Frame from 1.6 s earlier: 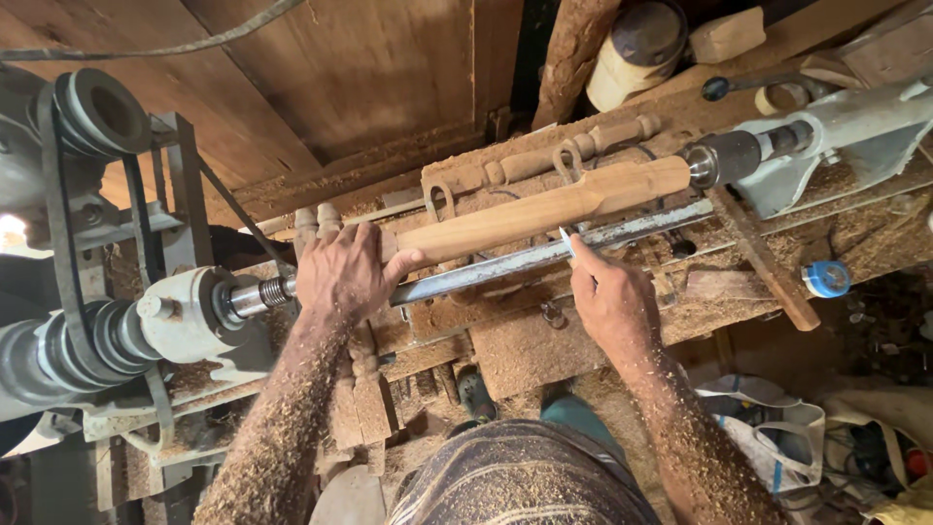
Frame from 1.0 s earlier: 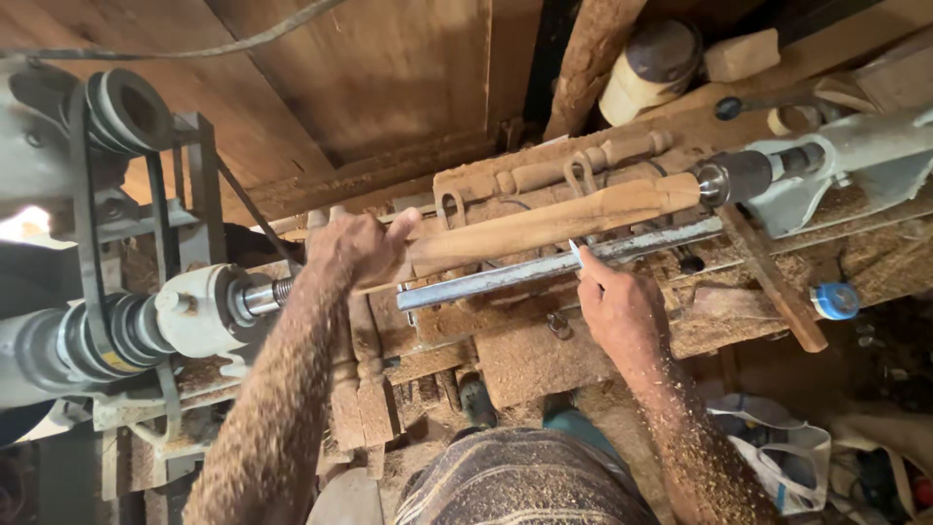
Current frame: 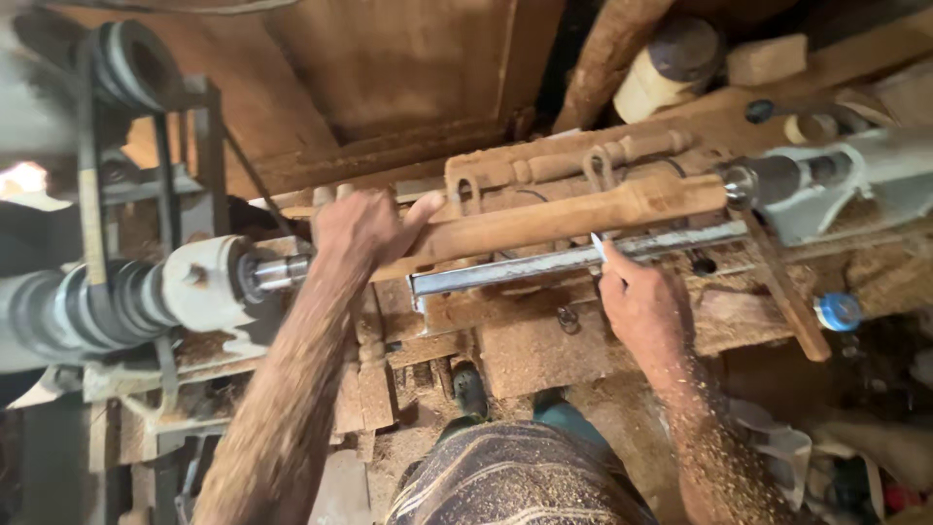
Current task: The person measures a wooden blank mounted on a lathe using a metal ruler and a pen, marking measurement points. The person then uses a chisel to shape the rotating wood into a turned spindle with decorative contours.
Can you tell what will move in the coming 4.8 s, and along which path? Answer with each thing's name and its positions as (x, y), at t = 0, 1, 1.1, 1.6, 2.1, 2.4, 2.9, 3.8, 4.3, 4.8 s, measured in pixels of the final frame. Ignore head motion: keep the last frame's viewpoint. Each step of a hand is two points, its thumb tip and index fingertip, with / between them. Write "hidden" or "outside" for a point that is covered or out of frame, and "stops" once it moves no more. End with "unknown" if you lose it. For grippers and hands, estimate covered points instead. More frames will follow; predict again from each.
blue and white pen: (599, 248) (599, 251) (591, 255) (586, 255) (584, 256) (587, 255) (590, 254) (592, 255) (491, 282) (487, 277)
left hand: (432, 208)/(377, 246) (427, 222)/(380, 239) (428, 224)/(382, 235) (426, 235)/(379, 247) (429, 222)/(380, 225) (430, 207)/(382, 245) (421, 196)/(375, 250) (417, 219)/(378, 252) (413, 221)/(384, 230) (417, 224)/(389, 234)
right hand: (605, 266)/(605, 245) (602, 272)/(604, 249) (599, 277)/(599, 252) (590, 276)/(592, 250) (589, 276)/(591, 254) (593, 274)/(593, 254) (595, 275)/(594, 252) (594, 275)/(596, 255) (498, 309)/(500, 274) (495, 299)/(494, 267)

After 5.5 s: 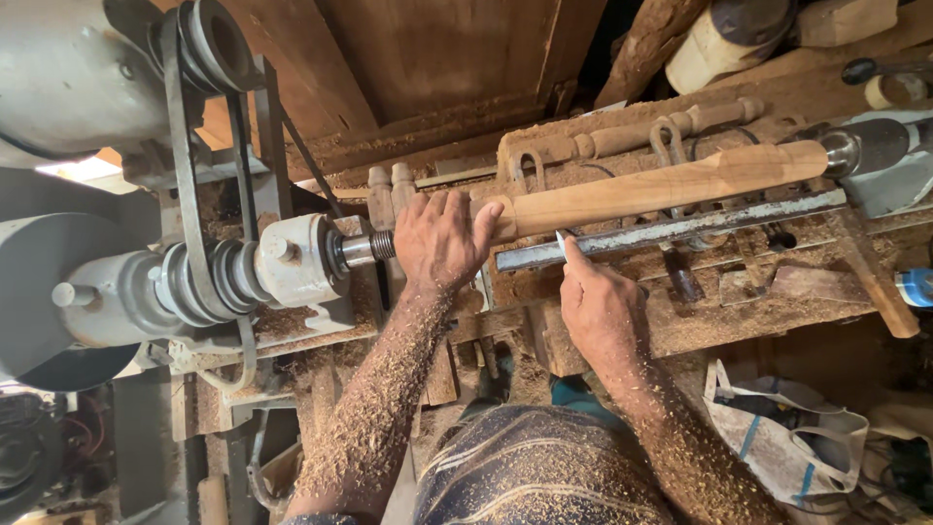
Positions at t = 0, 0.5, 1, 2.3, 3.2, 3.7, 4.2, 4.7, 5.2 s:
blue and white pen: (563, 248) (564, 247) (563, 247) (564, 246) (564, 244) (540, 252) stops
left hand: (496, 204)/(463, 206) (503, 176)/(459, 215) (503, 186)/(455, 223) (494, 168)/(454, 207) (506, 199)/(461, 216) (512, 220)/(466, 198) (513, 219)/(466, 198) (512, 204)/(463, 201) (499, 205)/(466, 212)
right hand: (568, 271)/(569, 237) (569, 269)/(569, 239) (568, 272)/(568, 239) (570, 271)/(572, 240) (569, 266)/(570, 236) (545, 274)/(547, 242) stops

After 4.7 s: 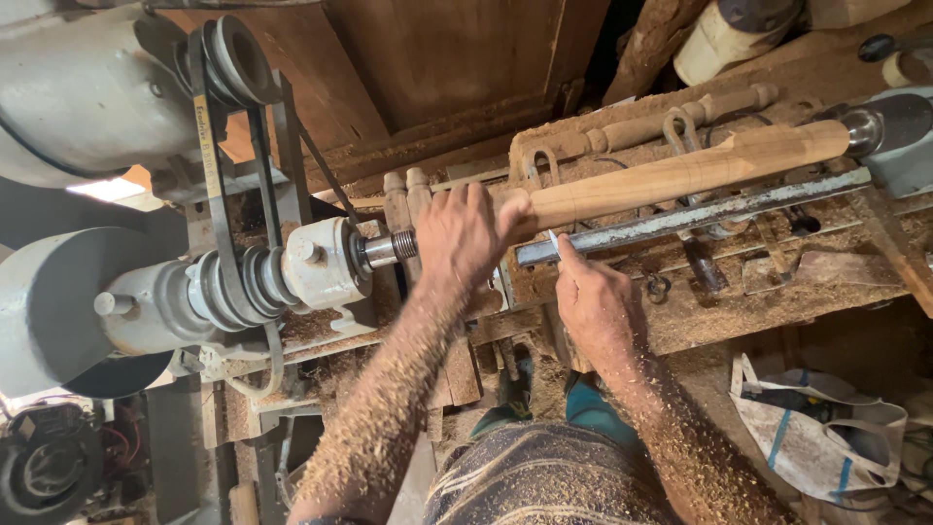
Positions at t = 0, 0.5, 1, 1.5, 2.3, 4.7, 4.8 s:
wooden spindle blank: (631, 185) (630, 187) (628, 185) (629, 185) (568, 214) (602, 204) (602, 204)
blue and white pen: (555, 245) (554, 244) (555, 243) (552, 244) (876, 293) (928, 230) (928, 230)
flat metal turning chisel: hidden hidden hidden hidden hidden (705, 285) (832, 273)
left hand: (528, 201)/(478, 201) (516, 203)/(482, 212) (499, 183)/(475, 214) (498, 178)/(472, 210) (441, 213)/(431, 235) (732, 296)/(716, 287) (793, 268)/(773, 257)
right hand: (563, 268)/(562, 235) (563, 269)/(562, 235) (562, 268)/(561, 235) (562, 269)/(561, 235) (879, 280)/(875, 274) unknown

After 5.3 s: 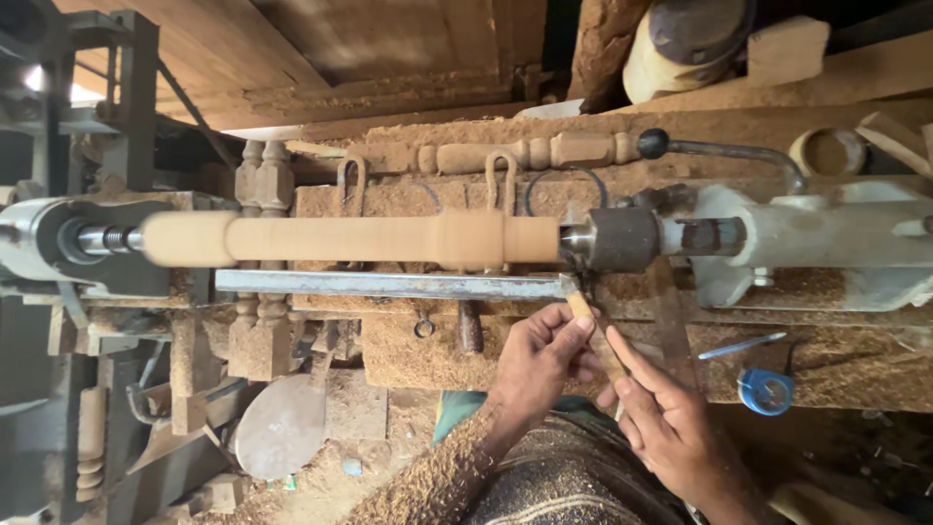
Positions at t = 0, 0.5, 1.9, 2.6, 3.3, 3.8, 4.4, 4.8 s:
flat metal turning chisel: (608, 354) (568, 354) (566, 351) (571, 347) (560, 350) (568, 365) (558, 351) (553, 351)
left hand: (587, 321)/(600, 323) (541, 301)/(557, 322) (546, 298)/(560, 326) (545, 294)/(560, 322) (541, 300)/(552, 331) (543, 310)/(553, 342) (538, 301)/(553, 325) (536, 301)/(549, 331)
right hand: (622, 390)/(611, 335) (574, 381)/(573, 334) (570, 380)/(571, 333) (579, 374)/(576, 329) (562, 378)/(566, 331) (572, 395)/(577, 336) (562, 371)/(563, 326) (553, 373)/(558, 329)

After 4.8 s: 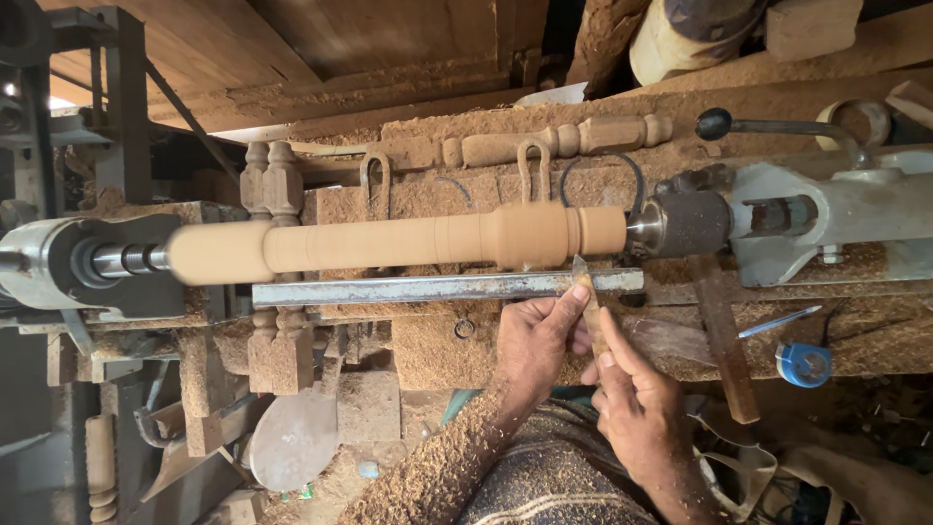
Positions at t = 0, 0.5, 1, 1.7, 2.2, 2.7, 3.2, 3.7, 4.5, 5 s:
flat metal turning chisel: (599, 340) (594, 339) (597, 337) (586, 349) (527, 356) (591, 351) (632, 341) (643, 331) (606, 339) (642, 337)
left hand: (579, 290)/(592, 319) (580, 289)/(592, 321) (579, 288)/(592, 314) (585, 307)/(590, 332) (557, 291)/(553, 322) (579, 310)/(584, 331) (600, 284)/(619, 313) (599, 279)/(623, 306) (582, 282)/(601, 313) (598, 279)/(621, 306)
right hand: (602, 362)/(601, 316) (596, 361)/(597, 316) (598, 356)/(598, 312) (581, 355)/(590, 306) (536, 344)/(548, 297) (586, 370)/(597, 313) (632, 354)/(629, 311) (645, 342)/(637, 301) (607, 355)/(606, 309) (646, 353)/(640, 308)

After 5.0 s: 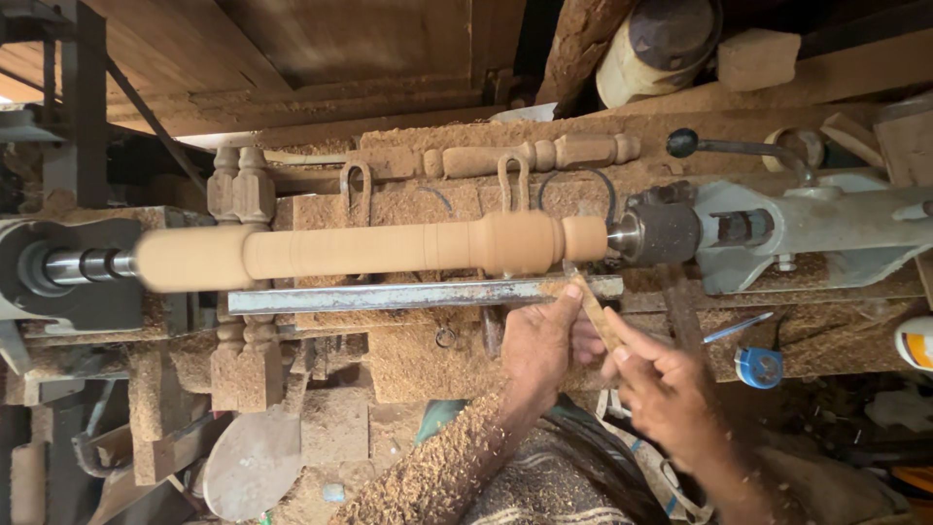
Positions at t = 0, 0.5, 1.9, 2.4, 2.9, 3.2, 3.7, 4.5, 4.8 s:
flat metal turning chisel: (615, 344) (641, 322) (642, 327) (694, 309) (689, 353) (634, 359) (626, 331) (616, 342) (613, 334)
left hand: (574, 289)/(595, 314) (586, 286)/(612, 311) (584, 285)/(613, 316) (689, 335)/(698, 325) (675, 358)/(661, 322) (598, 299)/(607, 301) (587, 286)/(599, 302) stops
right hand: (619, 359)/(612, 317) (656, 332)/(633, 299) (657, 336)/(637, 304) (725, 341)/(728, 301) (702, 367)/(684, 340) (631, 353)/(617, 316) (629, 336)/(616, 293) (615, 347)/(614, 303) (617, 339)/(605, 299)

